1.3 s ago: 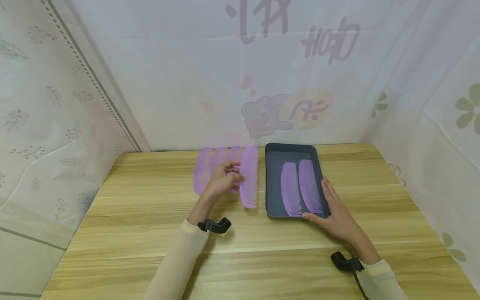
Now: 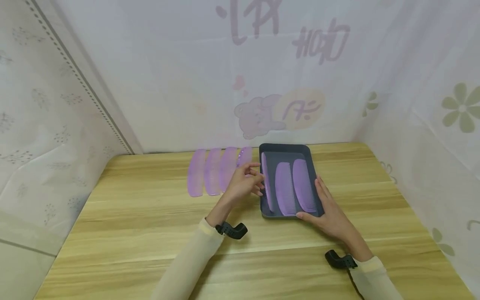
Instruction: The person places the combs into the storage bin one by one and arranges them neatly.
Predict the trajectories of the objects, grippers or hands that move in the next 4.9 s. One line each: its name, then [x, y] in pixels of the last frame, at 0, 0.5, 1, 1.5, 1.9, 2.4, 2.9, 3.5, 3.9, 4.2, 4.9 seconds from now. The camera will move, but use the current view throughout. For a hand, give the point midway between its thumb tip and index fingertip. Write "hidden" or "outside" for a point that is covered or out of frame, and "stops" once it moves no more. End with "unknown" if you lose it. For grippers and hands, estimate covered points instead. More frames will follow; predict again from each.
left hand: [256, 171] [241, 163] [221, 155] [204, 153] [190, 153] [186, 159] [187, 166] [186, 170] [183, 171] [177, 170] [179, 162]

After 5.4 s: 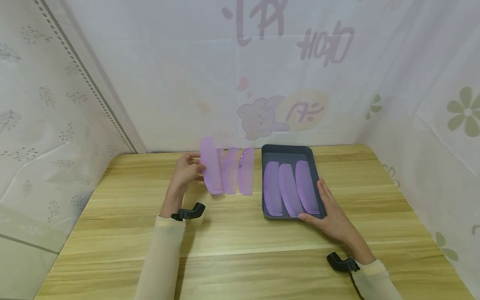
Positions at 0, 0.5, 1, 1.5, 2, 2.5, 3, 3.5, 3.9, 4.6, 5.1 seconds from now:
purple plastic comb: [211, 166] [221, 168] [232, 169] [242, 174] [252, 179] [254, 185] [254, 190] [253, 186] [254, 182] [272, 189] [272, 189]
left hand: [197, 162] [207, 163] [218, 166] [228, 169] [239, 175] [242, 179] [241, 185] [241, 180] [242, 175] [249, 171] [233, 157]

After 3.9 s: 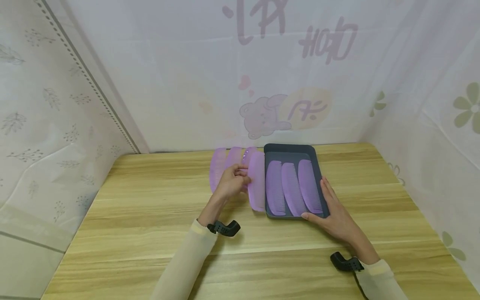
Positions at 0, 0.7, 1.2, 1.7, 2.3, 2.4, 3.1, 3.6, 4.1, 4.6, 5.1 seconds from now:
purple plastic comb: [257, 182] [275, 190] stops
purple plastic comb: [217, 170] [217, 170] [217, 170] [217, 170] [217, 170] [217, 170] [215, 172] [212, 174] [206, 173] [209, 169] [225, 168]
left hand: [244, 174] [251, 170] [235, 157] [222, 154] [211, 161] [210, 162] [206, 169] [203, 171] [195, 168] [194, 163] [211, 164]

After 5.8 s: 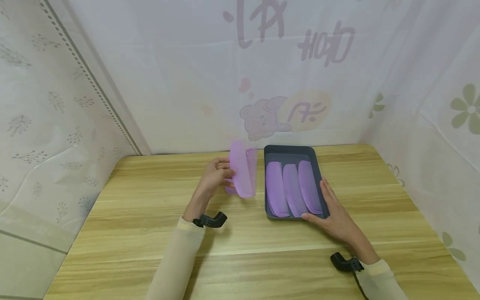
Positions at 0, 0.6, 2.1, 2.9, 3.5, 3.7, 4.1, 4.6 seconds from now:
purple plastic comb: [240, 169] [257, 176] [289, 183] [301, 187] stops
left hand: [227, 167] [244, 173] [277, 175] [290, 174] [280, 162] [273, 160] [250, 153] [228, 152]

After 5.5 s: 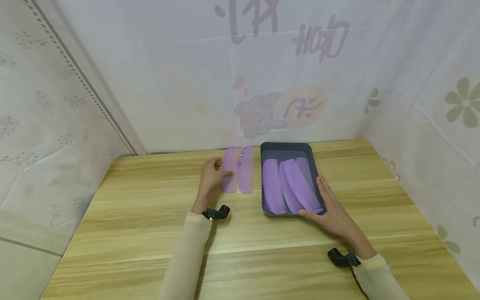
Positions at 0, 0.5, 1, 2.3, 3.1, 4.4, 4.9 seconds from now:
purple plastic comb: [229, 170] [228, 170] [225, 171] [229, 163] [243, 162] [263, 166] [274, 168]
left hand: [219, 166] [217, 169] [214, 168] [216, 162] [230, 163] [251, 166] [261, 167]

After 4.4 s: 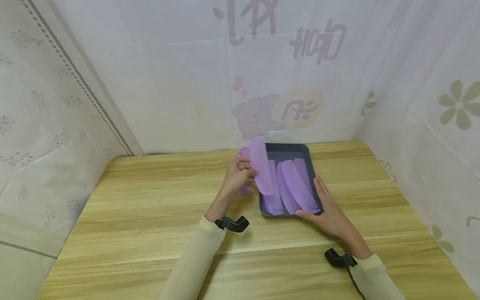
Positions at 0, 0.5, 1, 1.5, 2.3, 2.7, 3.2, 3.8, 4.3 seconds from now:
purple plastic comb: [261, 167] [272, 169] [282, 170] [294, 175] [303, 179] stops
left hand: [249, 167] [259, 168] [270, 167] [282, 169] [269, 152] [256, 145] [236, 142] [223, 149] [209, 154]

